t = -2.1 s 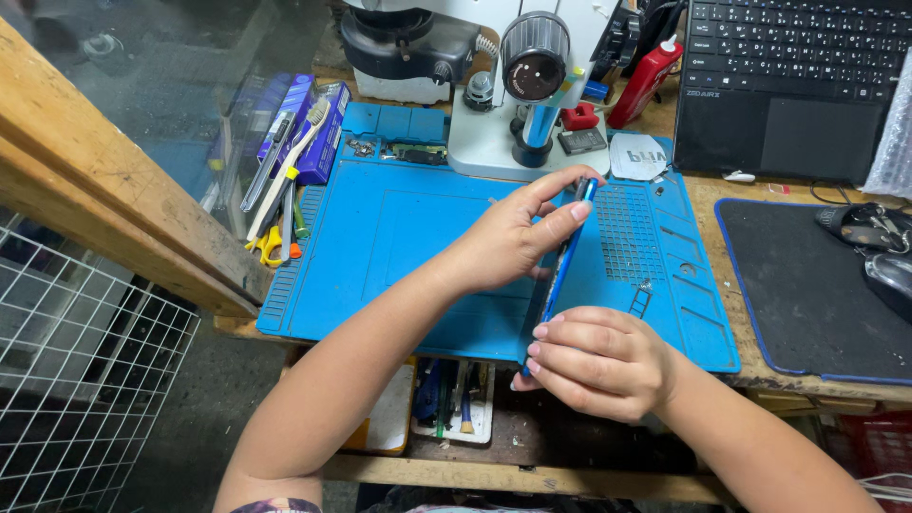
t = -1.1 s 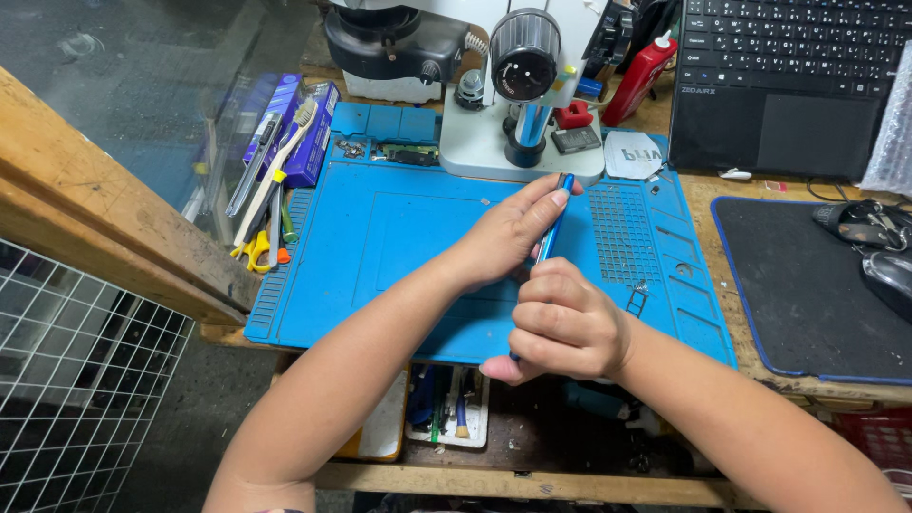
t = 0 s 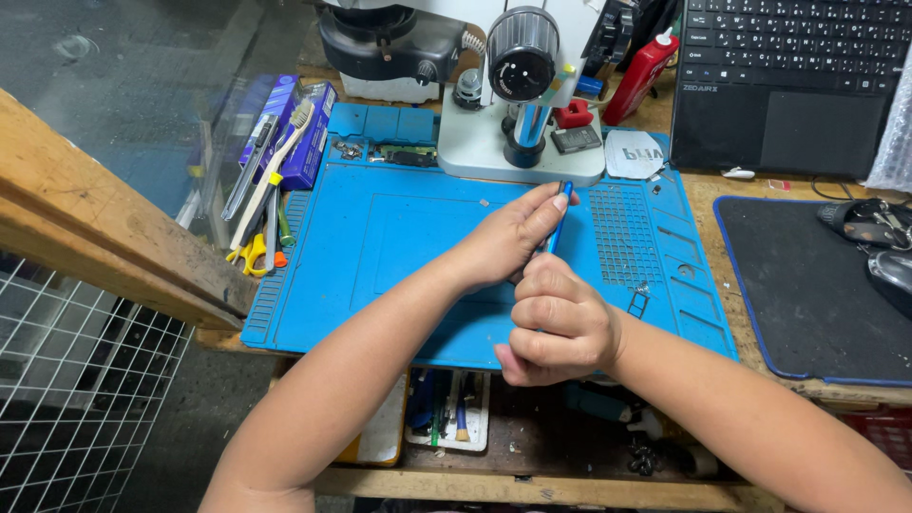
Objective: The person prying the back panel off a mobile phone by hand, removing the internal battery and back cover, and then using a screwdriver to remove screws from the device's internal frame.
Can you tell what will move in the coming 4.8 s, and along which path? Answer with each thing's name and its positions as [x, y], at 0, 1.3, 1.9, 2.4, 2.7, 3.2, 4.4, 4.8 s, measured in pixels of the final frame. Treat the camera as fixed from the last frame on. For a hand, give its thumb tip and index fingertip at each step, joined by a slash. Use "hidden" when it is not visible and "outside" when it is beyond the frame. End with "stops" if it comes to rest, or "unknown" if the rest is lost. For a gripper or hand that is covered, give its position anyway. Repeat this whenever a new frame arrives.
smartphone body with battery: [553, 242] [554, 268] [543, 281] [527, 277] [529, 267] [508, 244] [525, 305] [533, 317]
blue phone back cover: [557, 235] [563, 263] [556, 271] [562, 248] [572, 249] [618, 199] [595, 218] [595, 218]
left hand: [560, 204]/[576, 205] [574, 210]/[571, 199] [574, 217]/[579, 210] [536, 190]/[564, 192] [505, 185]/[538, 178] [465, 165]/[510, 153] [550, 221]/[571, 238] [543, 255]/[540, 221]
right hand: [494, 343]/[519, 339] [477, 405]/[525, 361] [473, 456]/[500, 373] [493, 360]/[518, 320] [558, 321]/[573, 241] [656, 229]/[663, 184] [564, 327]/[540, 223] [558, 352]/[548, 230]

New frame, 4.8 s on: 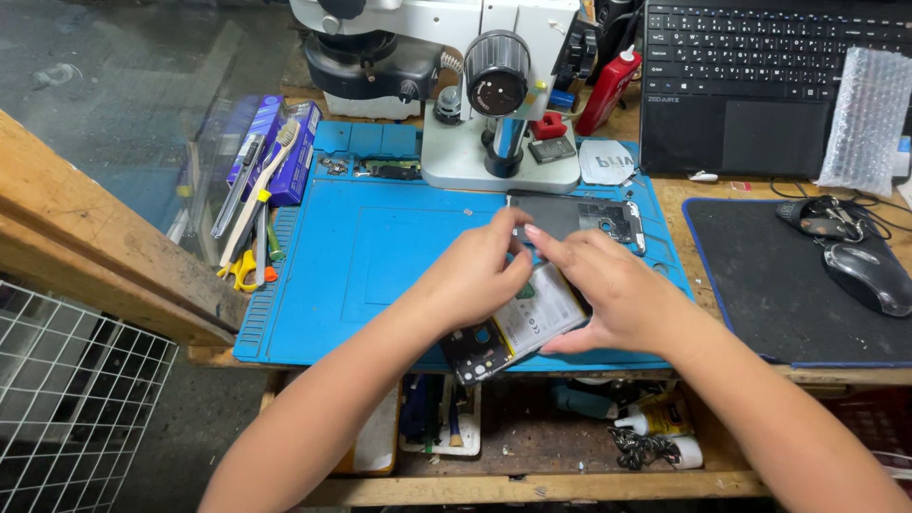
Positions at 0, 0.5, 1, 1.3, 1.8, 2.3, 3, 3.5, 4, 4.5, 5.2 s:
left hand: [528, 259]/[524, 228] [484, 358]/[486, 273] [478, 358]/[484, 272] [479, 359]/[485, 273] [478, 359]/[483, 277] [478, 357]/[482, 277] [477, 358]/[482, 279] [477, 360]/[482, 278] [477, 362]/[482, 279] [478, 361]/[483, 280] [476, 331]/[467, 265]
right hand: [546, 352]/[531, 235] [561, 336]/[571, 271] [653, 326]/[600, 297] [635, 319]/[602, 296] [610, 239]/[594, 217] [640, 301]/[619, 277] [641, 297]/[620, 274] [625, 259]/[627, 253] [592, 136]/[595, 128] [588, 140]/[589, 133] [578, 159]/[593, 156]

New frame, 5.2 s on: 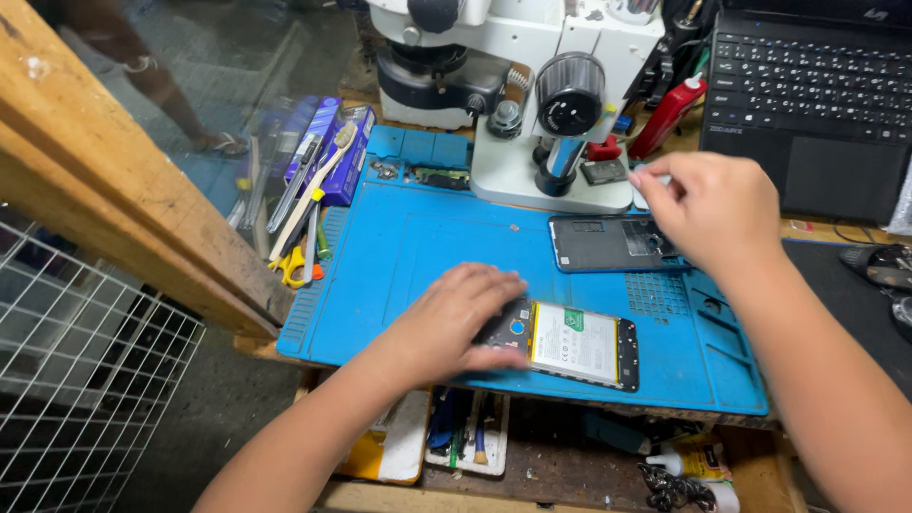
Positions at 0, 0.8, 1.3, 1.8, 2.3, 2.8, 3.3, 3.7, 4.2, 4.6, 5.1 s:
bunch of tools with cream toothbrush, green screwdriver and tweezers: [314, 192] [342, 179] [347, 178] [414, 199] [498, 256] [479, 275] [466, 266] [512, 244] [741, 285] [773, 300] [733, 292]
yellow-handled scissors: [292, 264] [274, 262] [270, 260] [262, 256] [249, 344] [243, 352] [348, 390] [462, 430] [716, 386] [716, 355] [716, 355]
black screwdriver with yellow cap: hidden hidden hidden hidden [473, 268] [461, 288] [459, 277] [497, 268] [757, 308] hidden hidden
left hand: [518, 349]/[515, 281] [322, 202]/[301, 216] [319, 192]/[304, 199] [370, 205]/[362, 208] [462, 241]/[498, 196] [475, 267]/[508, 234] [472, 250]/[498, 212] [477, 253]/[514, 200] [727, 316]/[705, 298] [823, 308]/[767, 322] [574, 305]/[587, 291]
right hand: [637, 183]/[651, 182] [664, 294]/[669, 285] [662, 299]/[666, 290] [661, 300]/[665, 292] [662, 301]/[666, 293] [529, 366]/[525, 349] [180, 402]/[197, 397] [455, 480]/[453, 465] [720, 397]/[716, 370] [846, 312]/[787, 289] [732, 307]/[729, 271]

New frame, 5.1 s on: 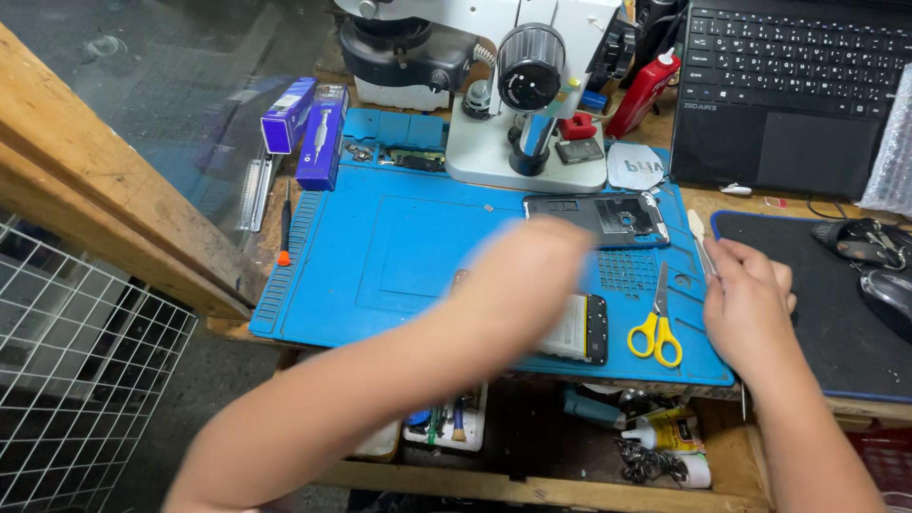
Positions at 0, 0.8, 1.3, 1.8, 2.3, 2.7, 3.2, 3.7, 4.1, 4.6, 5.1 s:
silver utility knife: [256, 194] hidden hidden [612, 336] [731, 270] [740, 290] stops
purple screwdriver box: [322, 137] [322, 137] [322, 137] [322, 137] [331, 114] [333, 111] [343, 107] [606, 470] [584, 437] [558, 427] [558, 427]
purple screwdriver box: [288, 114] [288, 114] [288, 114] [288, 114] [299, 101] [305, 100] [307, 86] [591, 434] [602, 401] [568, 390] [568, 390]
left hand: [548, 279]/[561, 266] [278, 163]/[261, 167] [304, 182]/[295, 194] [580, 331]/[588, 298] [333, 164]/[282, 102] [323, 140]/[277, 124] [322, 154]/[292, 81] [527, 489]/[571, 406] [550, 454]/[586, 384] [488, 353]/[498, 287] [473, 354]/[481, 247]
right hand: [710, 280]/[707, 245] [742, 342]/[758, 313] [743, 296]/[766, 272] [618, 342]/[610, 299] [736, 301]/[741, 267] [735, 297]/[735, 266] [769, 288]/[768, 268] [748, 431]/[739, 402] [706, 466]/[692, 429] [734, 355]/[724, 330] [772, 303]/[775, 285]

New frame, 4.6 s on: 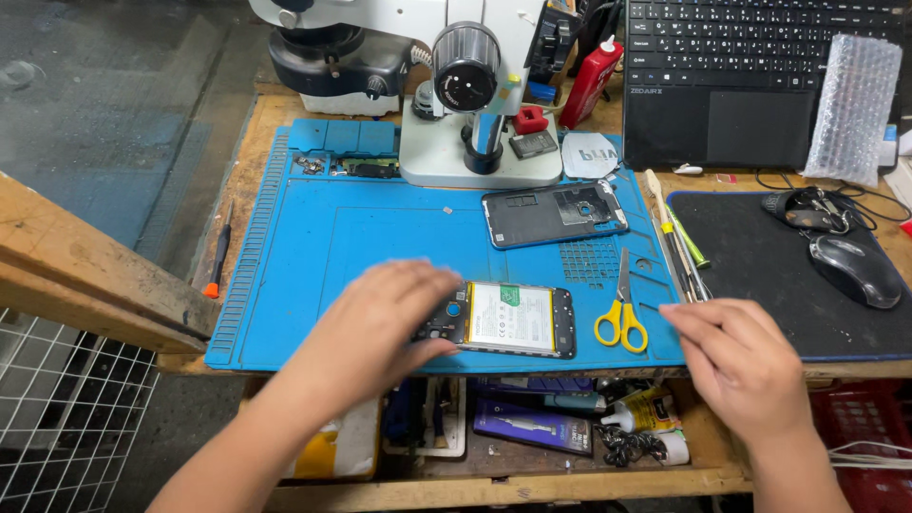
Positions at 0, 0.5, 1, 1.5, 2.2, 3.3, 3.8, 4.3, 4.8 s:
purple screwdriver box: [533, 426] [533, 426] [533, 426] [533, 426] [494, 417] [541, 451] stops
purple screwdriver box: [539, 386] [539, 386] [539, 386] [539, 386] hidden [534, 413] [557, 411] stops
left hand: [449, 360]/[453, 293] [435, 362]/[433, 254] [437, 363]/[432, 259] stops
right hand: [688, 335]/[676, 311] [722, 279]/[723, 262] [696, 284]/[701, 260] [695, 253]/[699, 231] [516, 438]/[489, 390] [496, 365]/[489, 349] [788, 382]/[788, 370] [726, 309]/[724, 298] [706, 275]/[708, 263]

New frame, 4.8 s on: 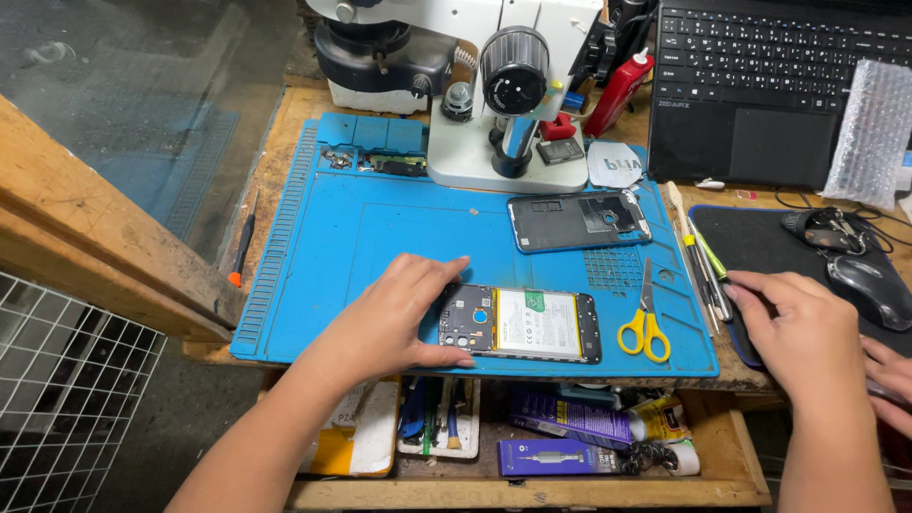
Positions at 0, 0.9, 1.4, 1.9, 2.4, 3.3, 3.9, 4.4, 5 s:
black screwdriver with yellow cap: [698, 274] [698, 274] [698, 274] [702, 233] [613, 258] [527, 247] [519, 252] [507, 267] [508, 268]
silver utility knife: [714, 286] [714, 264] [710, 279] stops
right hand: [732, 288]/[734, 277] [733, 292]/[738, 268] [723, 288]/[726, 271] [695, 252]/[701, 226] [602, 275]/[628, 220] [510, 271]/[543, 209] [509, 267]/[526, 231] [519, 265]/[513, 240] [514, 280]/[514, 244]

